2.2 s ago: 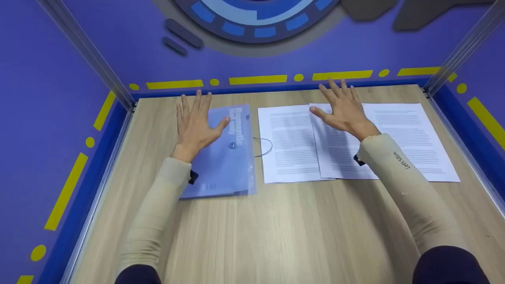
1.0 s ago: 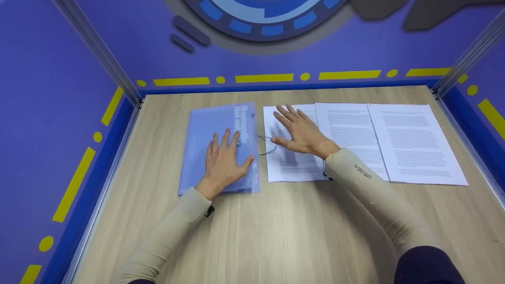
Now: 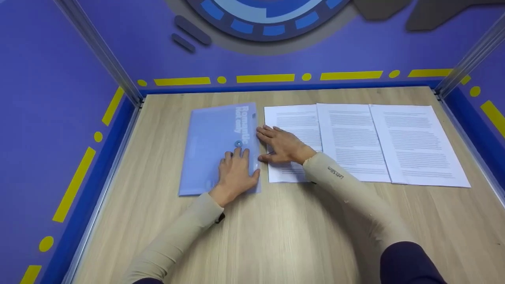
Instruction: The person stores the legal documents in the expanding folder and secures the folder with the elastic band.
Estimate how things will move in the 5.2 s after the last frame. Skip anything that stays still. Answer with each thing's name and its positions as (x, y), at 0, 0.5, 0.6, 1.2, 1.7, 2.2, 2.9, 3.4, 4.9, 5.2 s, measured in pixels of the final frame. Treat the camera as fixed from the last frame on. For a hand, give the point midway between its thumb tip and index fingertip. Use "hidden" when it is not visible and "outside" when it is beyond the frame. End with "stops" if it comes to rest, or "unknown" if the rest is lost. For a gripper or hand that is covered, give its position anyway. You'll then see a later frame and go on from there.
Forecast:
left hand: (256, 162) (253, 164) (252, 164) (241, 164) (227, 157) (223, 151) (209, 144) (208, 144) (211, 147) (212, 147)

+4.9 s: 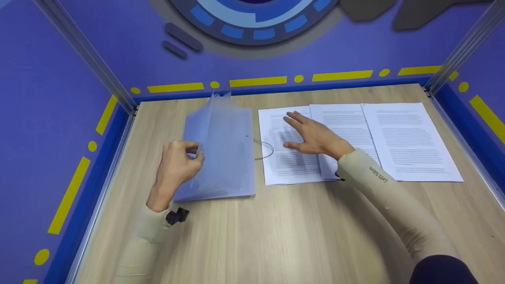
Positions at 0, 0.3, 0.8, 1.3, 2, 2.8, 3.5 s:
right hand: (286, 134) (304, 129) (333, 124) (362, 119) (397, 121) (427, 134) (429, 138)

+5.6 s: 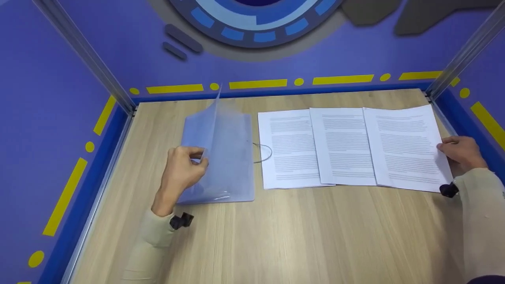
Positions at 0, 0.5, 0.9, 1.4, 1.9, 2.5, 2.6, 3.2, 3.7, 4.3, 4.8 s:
white printed document: hidden (401, 149) (395, 143) (386, 132) (370, 126) (349, 123) (345, 123) (324, 118) (295, 119) (267, 122) (251, 128)

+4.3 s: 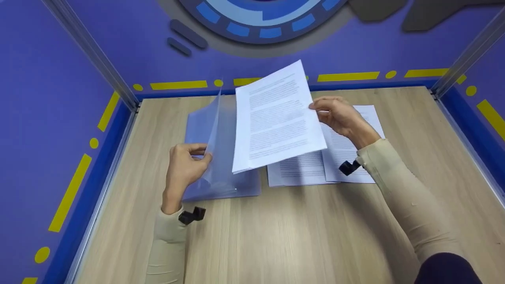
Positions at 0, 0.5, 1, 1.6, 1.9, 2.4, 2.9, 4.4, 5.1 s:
white printed document: (274, 119) (258, 124) (248, 127) (240, 129) (237, 131) (233, 131) (231, 134) (221, 139) (222, 141)
right hand: (311, 110) (293, 112) (281, 111) (268, 116) (263, 118) (254, 122) (248, 124) (230, 131) (231, 132)

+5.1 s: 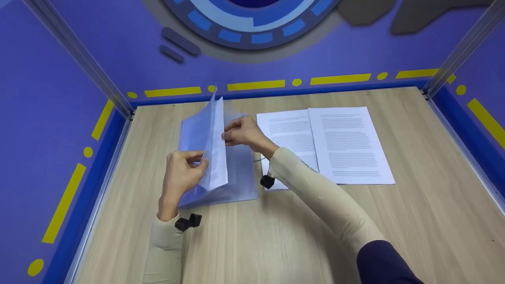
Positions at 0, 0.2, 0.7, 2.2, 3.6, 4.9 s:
right hand: (226, 137) (228, 136) (238, 134) (309, 117) (371, 138) (376, 144)

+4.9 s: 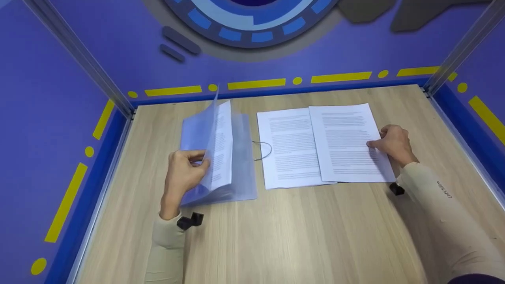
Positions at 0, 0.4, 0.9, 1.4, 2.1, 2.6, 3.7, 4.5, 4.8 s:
white printed document: (350, 143) (350, 143) (349, 143) (350, 143) (351, 141) (349, 135) (330, 130) (304, 131) (295, 130)
right hand: (377, 142) (377, 142) (382, 141) (384, 140) (383, 140) (378, 138) (360, 132) (337, 132) (328, 131)

